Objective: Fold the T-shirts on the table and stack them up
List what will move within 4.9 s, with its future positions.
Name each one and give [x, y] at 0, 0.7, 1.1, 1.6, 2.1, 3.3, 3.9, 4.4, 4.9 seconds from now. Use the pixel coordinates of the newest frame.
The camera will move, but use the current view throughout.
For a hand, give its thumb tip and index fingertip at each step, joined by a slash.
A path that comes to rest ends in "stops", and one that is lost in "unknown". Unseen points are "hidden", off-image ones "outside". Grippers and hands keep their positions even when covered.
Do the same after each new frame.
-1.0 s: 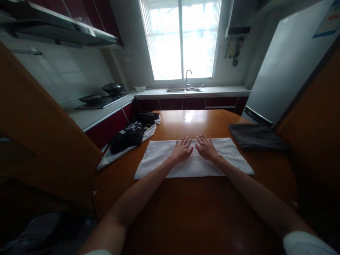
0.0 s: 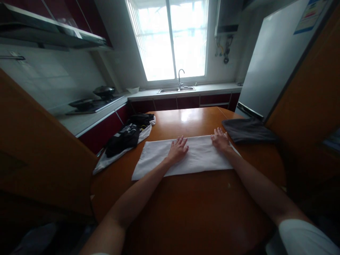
white T-shirt: [190, 154] [190, 154] [190, 154] [190, 154] [190, 154] [191, 157] [180, 157] [178, 152] [175, 157]
left hand: [187, 146]/[186, 139] [175, 144]/[172, 139] [160, 144]/[158, 140] [175, 148]/[175, 141] [186, 160]/[185, 150] [186, 160]/[186, 151] [180, 145]/[184, 147] [171, 144]/[173, 142] [172, 145]/[171, 138]
right hand: [213, 135]/[216, 130] [201, 141]/[204, 135] [215, 136]/[218, 132] [213, 133]/[214, 129] [202, 140]/[203, 134] [232, 148]/[237, 149] [205, 137]/[205, 135] [167, 156]/[166, 149] [191, 147]/[188, 147]

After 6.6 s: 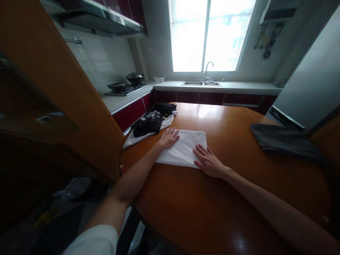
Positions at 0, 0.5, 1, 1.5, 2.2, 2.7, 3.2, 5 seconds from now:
white T-shirt: [183, 148] [183, 148] [183, 148] [184, 148] [183, 146] [185, 133] [247, 116] [276, 137]
left hand: [179, 136]/[179, 131] [179, 136]/[178, 131] [179, 137]/[179, 131] [168, 132]/[164, 135] [172, 130]/[167, 125] [174, 116]/[165, 101] [218, 105]/[214, 100] [256, 121]/[253, 121]
right hand: [194, 163]/[192, 151] [194, 137]/[197, 129] [180, 153]/[181, 142] [206, 135]/[205, 134] [203, 139]/[205, 141] [209, 125]/[205, 127] [290, 104]/[283, 106] [293, 121]/[298, 122]

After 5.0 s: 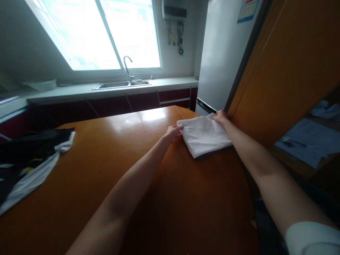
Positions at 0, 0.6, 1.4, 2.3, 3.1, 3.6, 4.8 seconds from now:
black Nike T-shirt: [19, 163] [19, 163] [19, 163] [19, 163] [19, 163] [15, 181] [108, 174]
left hand: [184, 125]/[182, 125] [210, 151]/[207, 140] [125, 181]/[127, 169] [115, 205]/[117, 184] [62, 195]/[69, 187] outside [64, 194]/[67, 180]
right hand: [212, 115]/[215, 114] [202, 118]/[204, 112] [145, 153]/[147, 142] [130, 190]/[136, 172] [130, 189]/[136, 172] [131, 189]/[137, 172] [109, 219]/[104, 215]

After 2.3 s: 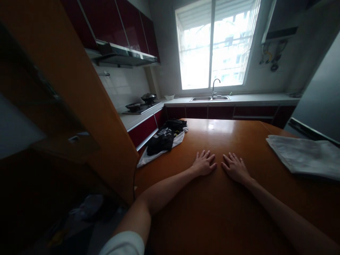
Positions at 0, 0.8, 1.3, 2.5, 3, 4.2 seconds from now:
black Nike T-shirt: [166, 135] [166, 135] [164, 136] [198, 151] [214, 157] [224, 161]
left hand: [218, 165]/[215, 155] [194, 146]/[194, 145] [172, 144]/[168, 140] [195, 146]/[196, 141] [205, 155]/[207, 152] [201, 147]/[201, 146]
right hand: [222, 163]/[224, 156] [222, 163]/[224, 156] [223, 163]/[225, 156] [218, 168]/[213, 165] [235, 154]/[239, 164] [229, 160]/[231, 163]

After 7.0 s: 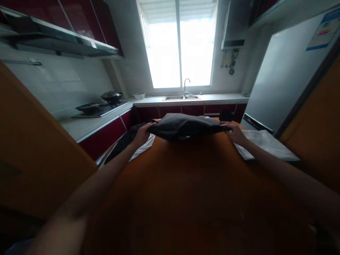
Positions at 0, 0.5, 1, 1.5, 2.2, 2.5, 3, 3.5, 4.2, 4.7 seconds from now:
black Nike T-shirt: [187, 127] [191, 145] [192, 148] [191, 153] [192, 157] [193, 157] [192, 159] stops
left hand: [152, 131]/[156, 124] [145, 158]/[154, 148] [158, 167]/[164, 165] [174, 183]/[180, 181] [153, 156]/[150, 151] [150, 156]/[147, 146] [143, 154]/[146, 150] [157, 160]/[160, 158] [179, 190]/[187, 176] [179, 185]/[185, 172]
right hand: [223, 130]/[219, 128] [233, 162]/[224, 152] [232, 169]/[223, 162] [205, 183]/[201, 168] [201, 180]/[199, 168] [201, 180]/[199, 169] [201, 181]/[197, 169] [202, 189]/[198, 174] [200, 185]/[198, 171] [239, 185]/[244, 174]

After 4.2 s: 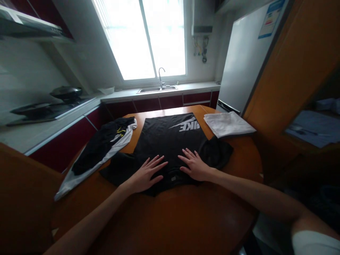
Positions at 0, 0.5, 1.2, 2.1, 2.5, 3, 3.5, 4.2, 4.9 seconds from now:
black Nike T-shirt: [170, 147] [172, 148] [173, 149] [177, 147] stops
left hand: [162, 176]/[168, 162] [162, 172]/[166, 160] [158, 170]/[162, 158] [114, 168]/[108, 169] [112, 177]/[106, 174] [116, 163]/[112, 165] [136, 155]/[140, 153] [150, 163]/[152, 153] [140, 156]/[143, 152]
right hand: [181, 167]/[178, 156] [214, 159]/[218, 150] [186, 152]/[184, 144] [168, 169]/[164, 158] [168, 176]/[164, 164] unknown

